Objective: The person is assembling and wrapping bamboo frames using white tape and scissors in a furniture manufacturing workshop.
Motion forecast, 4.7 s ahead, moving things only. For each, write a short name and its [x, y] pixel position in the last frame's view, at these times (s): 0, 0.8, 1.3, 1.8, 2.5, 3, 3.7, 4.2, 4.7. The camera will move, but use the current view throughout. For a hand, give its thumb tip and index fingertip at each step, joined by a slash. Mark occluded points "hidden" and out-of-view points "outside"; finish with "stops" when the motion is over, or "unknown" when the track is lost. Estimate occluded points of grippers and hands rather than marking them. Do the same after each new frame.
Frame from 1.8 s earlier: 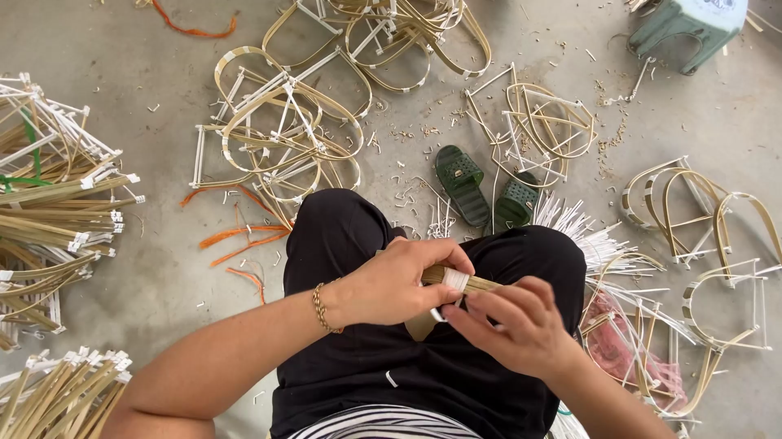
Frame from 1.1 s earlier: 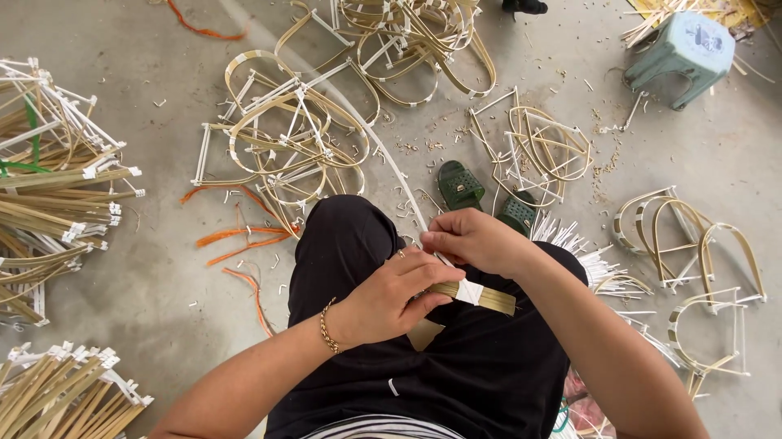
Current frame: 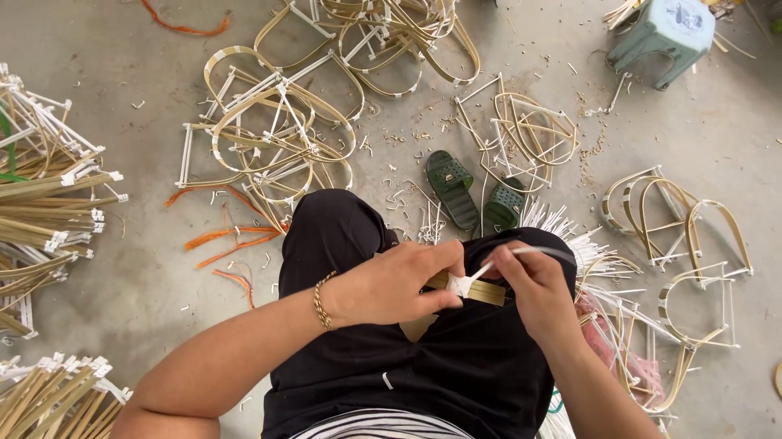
U-shaped bamboo frame with white crossbars: [464, 289] [459, 290] [451, 286] [447, 278] [449, 282] [450, 281] [450, 282] [451, 285] [450, 275]
white binding strip: [513, 254] [458, 370] [688, 182] [558, 324] [583, 268] [604, 288] [582, 282] [560, 240] [471, 212]
left hand: [456, 304]/[455, 273] [451, 299]/[460, 281] [461, 303]/[462, 278] [472, 303]/[461, 254] [478, 310]/[462, 259] [479, 305]/[462, 259] [480, 305]/[462, 256] [480, 308]/[462, 260] [470, 281]/[450, 238]
right hand: [505, 251]/[490, 264] [450, 325]/[455, 319] [780, 140]/[761, 140] [495, 265]/[487, 249] [490, 248]/[489, 241] [488, 265]/[484, 251] [471, 266]/[483, 250] [471, 273]/[468, 256] [487, 262]/[507, 219]

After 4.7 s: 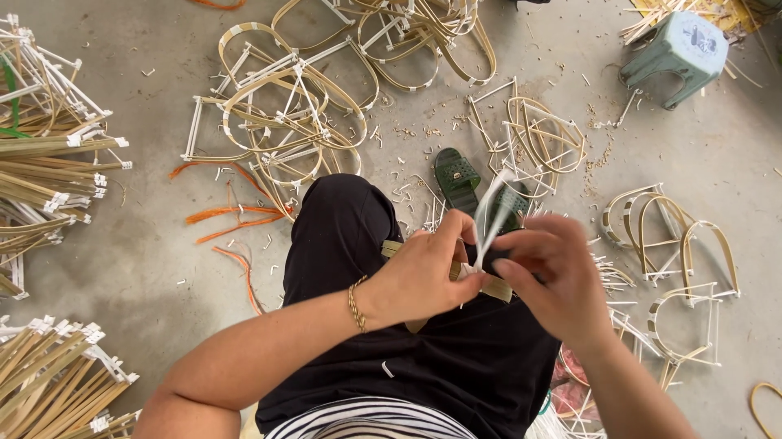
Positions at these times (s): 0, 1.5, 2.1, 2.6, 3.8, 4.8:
U-shaped bamboo frame with white crossbars: [464, 274] [502, 243] [498, 285] [440, 223] [474, 227] [578, 303]
white binding strip: [491, 213] [604, 340] [551, 307] [520, 196] [590, 243] [490, 288]
left hand: [484, 283]/[468, 238] [502, 284]/[493, 287] [477, 286]/[501, 257] [389, 139]/[406, 119] [447, 245]/[455, 238] [459, 255]/[467, 254]
right hand: [503, 265]/[526, 224] [551, 286]/[550, 277] [568, 324]/[548, 331] [562, 258]/[579, 234] [595, 274]/[579, 274] [463, 267]/[468, 258]

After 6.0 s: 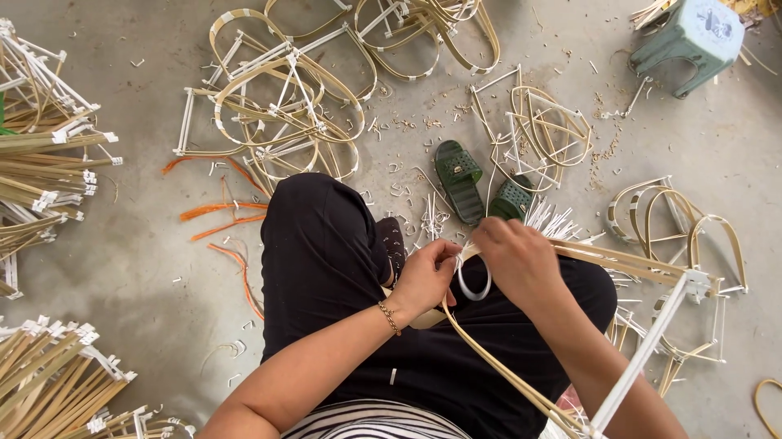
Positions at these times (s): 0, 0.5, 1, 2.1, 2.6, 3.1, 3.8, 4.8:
U-shaped bamboo frame with white crossbars: [574, 311] [561, 301] [545, 264] [496, 254] [477, 264] [451, 300] [443, 364] [550, 252]
white binding strip: [474, 287] [463, 233] [457, 247] [459, 221] [485, 250] [593, 305] [523, 319] [599, 322]
green-handled scissors: [564, 398] [564, 398] [564, 398] [564, 398] [564, 398] [564, 398] [564, 398] [531, 401]
left hand: [454, 260]/[461, 254] [447, 253]/[454, 248] [441, 244]/[450, 242] [465, 255]/[476, 251] [473, 257]/[484, 251] [486, 282]/[501, 279] [457, 362]/[473, 397] [589, 293]/[596, 303]
right hand: [490, 245]/[481, 234] [466, 247]/[468, 241] [497, 248]/[503, 244] [494, 256]/[505, 251] [521, 267]/[509, 262] [551, 291]/[530, 270] [571, 372]/[564, 409] [523, 407]/[562, 406]

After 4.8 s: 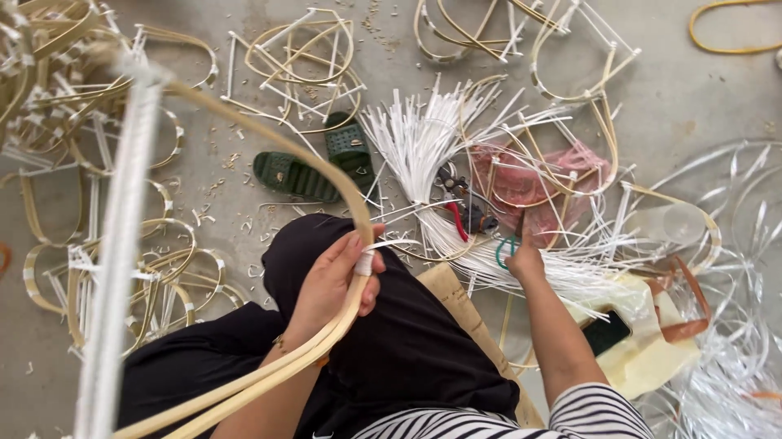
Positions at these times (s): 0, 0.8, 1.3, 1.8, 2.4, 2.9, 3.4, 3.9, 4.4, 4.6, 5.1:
U-shaped bamboo frame with white crossbars: [281, 256] [421, 250] [140, 186] [201, 276] [201, 285] [162, 377] [210, 367] [238, 384] [235, 380] [237, 386] [238, 394]
white binding strip: hidden hidden hidden hidden [392, 188] [222, 181] [234, 236] [245, 294] [275, 292] [291, 291] [296, 343]
green-handled scissors: [510, 244] [420, 286] [501, 255] [487, 273] [456, 312] hidden hidden hidden hidden hidden hidden
left hand: [353, 240]/[379, 227] [346, 235]/[392, 242] [189, 263]/[158, 216] [190, 320]/[181, 335] [184, 325]/[183, 310] [89, 397]/[139, 366] [128, 372]/[164, 371] [193, 407]/[213, 407] [184, 395]/[204, 412] [190, 394]/[212, 410] [189, 409]/[204, 424]
right hand: [505, 259]/[530, 225] [413, 295]/[418, 263] [496, 268]/[511, 242] [461, 225]/[475, 222] [394, 187]/[387, 174] [242, 179]/[221, 190] [226, 250]/[219, 256] [220, 315]/[215, 311] [260, 347]/[278, 344] [261, 354]/[281, 348] [256, 357]/[279, 349]

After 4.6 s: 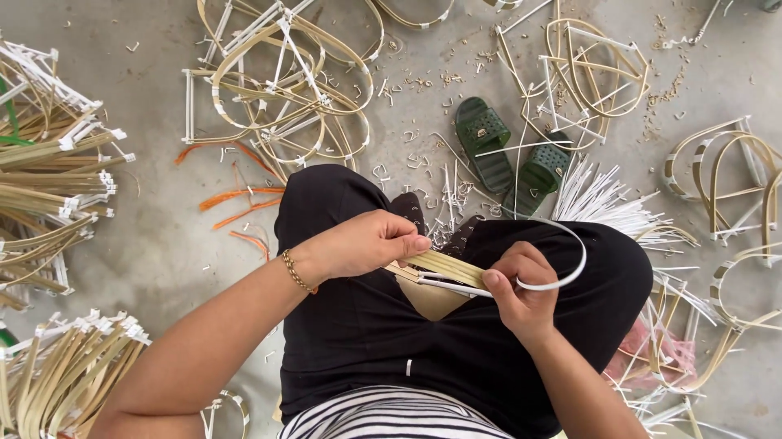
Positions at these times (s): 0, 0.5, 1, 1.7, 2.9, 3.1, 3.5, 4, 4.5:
U-shaped bamboo frame with white crossbars: [446, 271] [444, 277] [459, 267] [467, 278] [456, 273] [455, 273] [453, 290] [461, 294] [450, 274]
white binding strip: [577, 262] [524, 293] [543, 282] [561, 283] [514, 397] [512, 395] [533, 287] [451, 232] [438, 285]
left hand: [429, 243]/[411, 265] [424, 252]/[400, 269] [429, 237]/[421, 258] [449, 265]/[440, 269] [443, 292]/[446, 266] [442, 288]/[447, 259] [443, 292]/[458, 270] [438, 303]/[446, 276] [439, 287]/[444, 271]
right hand: [485, 271]/[490, 280] [478, 268]/[490, 279] [498, 240]/[491, 256] [547, 290]/[532, 285] [446, 293]/[455, 306] [441, 292]/[452, 302] [476, 279]/[476, 274] [464, 242]/[472, 249] [441, 311]/[426, 310]

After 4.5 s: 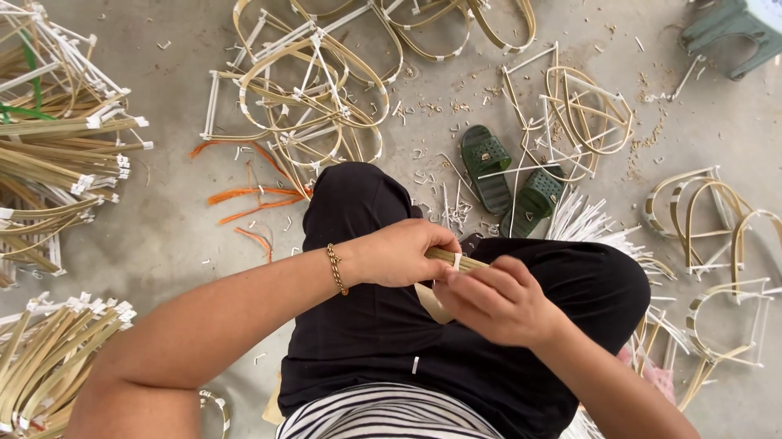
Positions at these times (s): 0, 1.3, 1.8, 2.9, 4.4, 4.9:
U-shaped bamboo frame with white crossbars: [462, 263] [468, 272] [469, 284] [464, 274] [460, 173] [496, 206]
white binding strip: [452, 271] [453, 274] [470, 358] [444, 300] [609, 235] [493, 246]
left hand: [449, 276]/[453, 263] [450, 275]/[456, 255] [445, 288]/[454, 267] [448, 281]/[455, 260] [418, 215]/[433, 215] [427, 228]/[442, 238]
right hand: [452, 297]/[441, 293] [479, 300]/[475, 295] [441, 341]/[458, 326] [456, 301]/[445, 300] [683, 251]/[659, 236] [512, 210]/[514, 199]

